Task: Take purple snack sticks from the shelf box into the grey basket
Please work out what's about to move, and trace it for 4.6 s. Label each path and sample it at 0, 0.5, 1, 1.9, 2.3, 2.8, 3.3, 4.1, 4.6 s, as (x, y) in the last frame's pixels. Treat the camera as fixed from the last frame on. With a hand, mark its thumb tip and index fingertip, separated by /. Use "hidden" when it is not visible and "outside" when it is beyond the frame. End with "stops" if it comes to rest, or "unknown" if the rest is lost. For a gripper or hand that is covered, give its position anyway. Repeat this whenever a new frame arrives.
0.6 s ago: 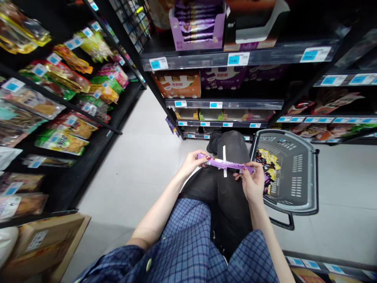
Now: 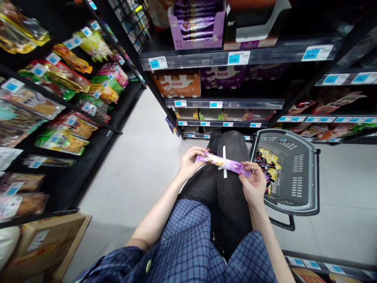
purple snack stick: (224, 163) (223, 163) (229, 164) (238, 168) (237, 169) (236, 166) (236, 167) (221, 164) (215, 167)
left hand: (209, 162)/(205, 157) (209, 161)/(206, 153) (214, 176)/(215, 158) (244, 204)/(240, 199) (238, 198)/(239, 195) (236, 188)/(236, 191) (232, 178)/(238, 191) (217, 163)/(225, 153) (214, 161)/(215, 160)
right hand: (240, 173)/(245, 171) (240, 173)/(244, 169) (245, 166)/(251, 157) (245, 151)/(249, 140) (252, 149)/(254, 136) (236, 154)/(251, 140) (247, 154)/(251, 140) (223, 167)/(221, 168) (218, 171)/(217, 168)

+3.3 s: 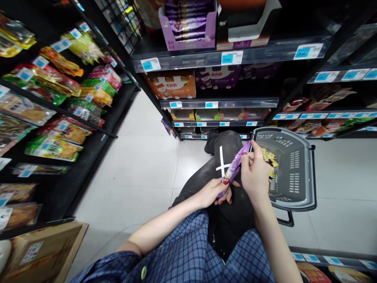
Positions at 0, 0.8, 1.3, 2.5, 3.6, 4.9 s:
purple snack stick: (234, 167) (219, 166) (213, 168) (227, 169) (226, 158) (255, 167)
left hand: (230, 179)/(236, 191) (214, 165)/(221, 154) (211, 162)/(212, 161) (212, 160)/(211, 158) (230, 172)/(233, 172) (231, 183)/(235, 180)
right hand: (244, 154)/(248, 140) (221, 168)/(219, 169) (215, 172)/(214, 169) (248, 180)/(245, 178) (233, 183)/(232, 185) (255, 169)/(266, 167)

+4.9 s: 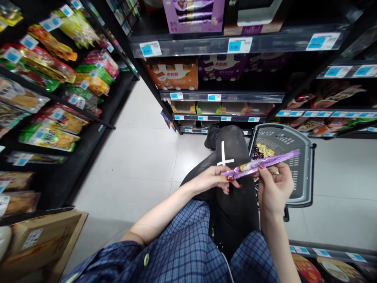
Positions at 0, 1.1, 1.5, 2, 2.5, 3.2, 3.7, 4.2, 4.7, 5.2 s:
purple snack stick: (259, 164) (253, 178) (245, 188) (235, 179) (230, 193) (222, 174) (221, 177) (220, 179) (228, 184) (234, 175)
left hand: (234, 179)/(237, 176) (222, 168)/(221, 168) (221, 171)/(221, 171) (229, 171)/(224, 168) (223, 167)/(226, 171) (216, 158)/(218, 167) (223, 162)/(226, 159) (215, 154)/(215, 154) (222, 166)/(218, 163) (216, 162)/(208, 162)
right hand: (259, 166)/(270, 164) (266, 178)/(268, 178) (302, 199)/(258, 191) (235, 173)/(233, 169) (233, 172)/(230, 170) (227, 169)/(223, 165) (228, 169)/(224, 166) (215, 172)/(219, 172) (219, 186)/(221, 185) (252, 190)/(247, 191)

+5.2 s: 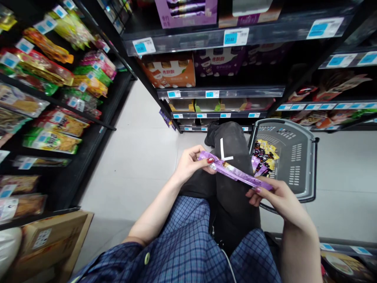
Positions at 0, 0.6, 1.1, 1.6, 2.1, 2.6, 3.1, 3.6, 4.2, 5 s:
purple snack stick: (233, 172) (246, 175) (247, 177) (247, 176) (243, 173) (246, 176) (242, 181) (215, 154) (229, 185) (243, 186)
left hand: (214, 160)/(206, 160) (224, 172)/(228, 166) (221, 176)/(230, 167) (221, 175)/(230, 165) (219, 173)/(228, 164) (217, 173)/(227, 165) (238, 195)/(239, 191) (222, 160)/(223, 156) (237, 192)/(236, 191) (218, 185)/(226, 187)
right hand: (251, 187)/(247, 188) (275, 177)/(270, 183) (278, 177)/(274, 183) (277, 178)/(273, 184) (271, 175)/(266, 175) (277, 180)/(271, 173) (260, 181)/(259, 171) (249, 179)/(243, 178) (250, 172)/(249, 172) (274, 193)/(277, 196)

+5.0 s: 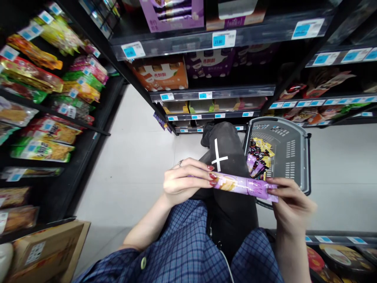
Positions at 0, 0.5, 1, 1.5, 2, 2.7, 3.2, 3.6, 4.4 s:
purple snack stick: (236, 185) (223, 180) (226, 171) (227, 172) (231, 188) (253, 185) (264, 185) (252, 175) (250, 182)
left hand: (210, 186)/(217, 187) (213, 185)/(220, 175) (210, 169)/(204, 158) (209, 160)/(208, 156) (233, 201)/(232, 195) (230, 206)/(234, 210) (233, 200)/(242, 206) (242, 202)/(241, 200) (241, 201)/(240, 205)
right hand: (267, 190)/(269, 193) (240, 182)/(241, 179) (246, 185)/(247, 177) (250, 179)/(250, 178) (240, 182)/(247, 175) (271, 162)/(272, 170) (293, 172)/(286, 171) (258, 173)/(259, 166) (276, 159)/(279, 160)

